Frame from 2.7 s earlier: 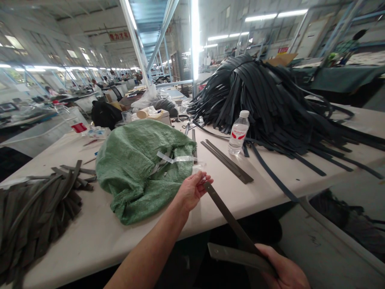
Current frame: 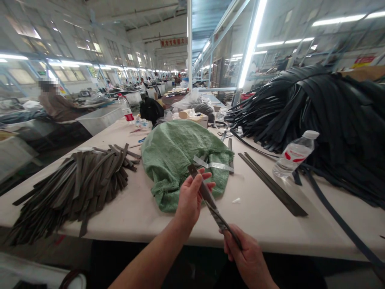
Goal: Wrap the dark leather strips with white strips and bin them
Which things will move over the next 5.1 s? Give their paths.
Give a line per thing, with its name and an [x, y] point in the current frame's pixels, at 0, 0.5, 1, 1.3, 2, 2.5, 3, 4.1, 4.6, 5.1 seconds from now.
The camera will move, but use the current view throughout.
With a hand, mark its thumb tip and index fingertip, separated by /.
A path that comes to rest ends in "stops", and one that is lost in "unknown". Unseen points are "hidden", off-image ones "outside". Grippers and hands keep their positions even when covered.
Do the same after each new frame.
dark leather strip: [212, 206] [194, 207] [181, 209] outside hidden hidden hidden hidden hidden hidden
dark leather strip: [227, 229] [211, 227] [198, 220] [231, 211] [287, 196] [289, 200] [300, 205] [231, 243] [205, 252] [210, 249]
translucent white strip: [212, 210] [199, 216] [188, 229] outside hidden hidden hidden hidden hidden hidden
translucent white strip: [217, 165] [217, 165] [217, 165] [217, 165] [217, 165] [217, 165] [175, 139] [161, 195] [176, 201] [179, 206]
left hand: [204, 178]/[206, 175] [185, 186]/[188, 186] [186, 211]/[196, 212] outside/[8, 227] [29, 239]/[31, 235] [196, 166]/[200, 160] [178, 143]/[181, 144] [160, 190]/[161, 192] [172, 197]/[173, 196] [172, 199]/[177, 199]
right hand: [224, 232]/[222, 241] [206, 229]/[201, 223] [189, 220]/[185, 219] unknown

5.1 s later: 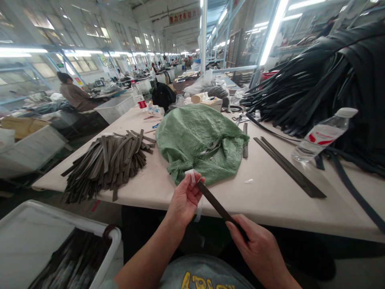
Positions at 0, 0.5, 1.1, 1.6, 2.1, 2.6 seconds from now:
dark leather strip: [224, 214] [224, 219] [224, 209] [240, 180] [242, 177] [240, 188]
translucent white strip: [194, 181] [193, 180] [203, 182] [226, 155] [231, 156] [232, 169]
left hand: [189, 174]/[193, 174] [192, 173]/[195, 174] [206, 184]/[211, 185] [248, 187]/[251, 192] [248, 184]/[252, 189] [241, 176]/[244, 179]
right hand: [229, 223]/[230, 230] [230, 229]/[229, 231] [227, 216]/[226, 223] [243, 189]/[240, 202] [246, 188]/[240, 197] [240, 196]/[236, 205]

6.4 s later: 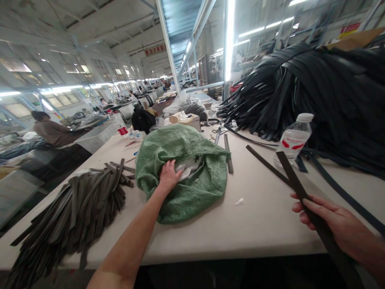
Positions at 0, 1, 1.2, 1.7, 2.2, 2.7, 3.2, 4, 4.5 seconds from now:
dark leather strip: hidden [295, 225] [238, 225] [201, 206] [203, 206] [225, 245] [241, 256] [235, 254] [216, 244]
translucent white strip: hidden [184, 188] [192, 200] [192, 197] [194, 201] [187, 197] [198, 196] [197, 194] [201, 199]
left hand: [182, 170]/[177, 161] [179, 183]/[184, 179] [183, 190]/[190, 186] [186, 191]/[191, 187] [184, 200]/[187, 200] [189, 196]/[191, 199] [202, 197]/[205, 198] [204, 203]/[207, 201] [211, 221]/[216, 221]

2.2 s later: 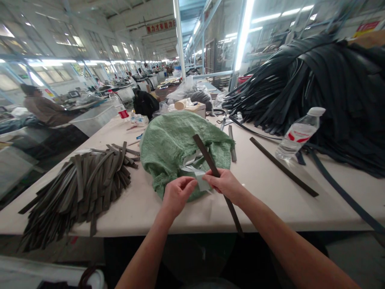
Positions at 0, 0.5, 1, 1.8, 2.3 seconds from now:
dark leather strip: [221, 182] [238, 211] [246, 216] [242, 216] [228, 210]
translucent white strip: [203, 182] [198, 178] [209, 177] [206, 176] [210, 180]
left hand: [194, 180]/[195, 182] [200, 176]/[200, 181] [213, 178]/[214, 179] [214, 183]/[215, 182] [221, 198]/[224, 200]
right hand: [203, 177]/[207, 180] [245, 212]/[242, 222] [252, 222]/[250, 221] [241, 219]/[241, 219] [232, 223]/[229, 235]

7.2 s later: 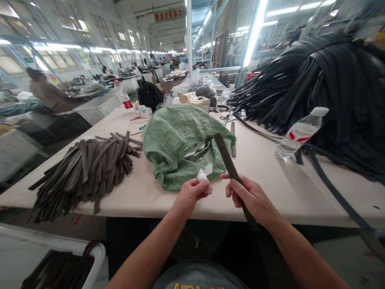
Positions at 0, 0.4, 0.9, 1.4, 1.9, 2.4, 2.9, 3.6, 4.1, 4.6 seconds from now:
dark leather strip: [238, 186] [233, 214] [230, 210] [216, 200] [204, 199] [193, 205] [166, 209] outside hidden hidden
translucent white strip: [204, 176] [206, 171] [211, 175] [204, 174] [201, 193] [193, 205] [168, 212] outside hidden hidden
left hand: [210, 182]/[208, 186] [206, 168]/[208, 170] [214, 178]/[215, 179] [213, 192]/[216, 187] [197, 179]/[201, 179] [188, 180]/[193, 183] [159, 195]/[167, 194] outside unknown
right hand: [229, 180]/[222, 180] [238, 226]/[234, 235] [231, 217]/[226, 227] [220, 213]/[217, 226] [212, 212]/[212, 224] [200, 213]/[201, 226] [173, 220]/[176, 226] unknown

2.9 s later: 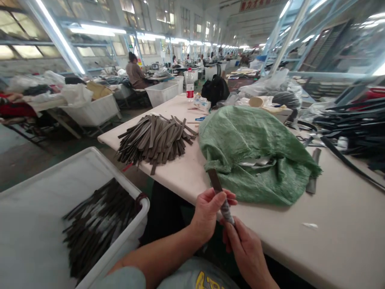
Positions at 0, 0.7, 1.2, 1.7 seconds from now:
dark leather strip: [225, 209] [100, 172] hidden hidden
translucent white strip: [227, 213] [102, 174] hidden hidden
left hand: [228, 193]/[231, 195] [107, 164]/[114, 162] unknown

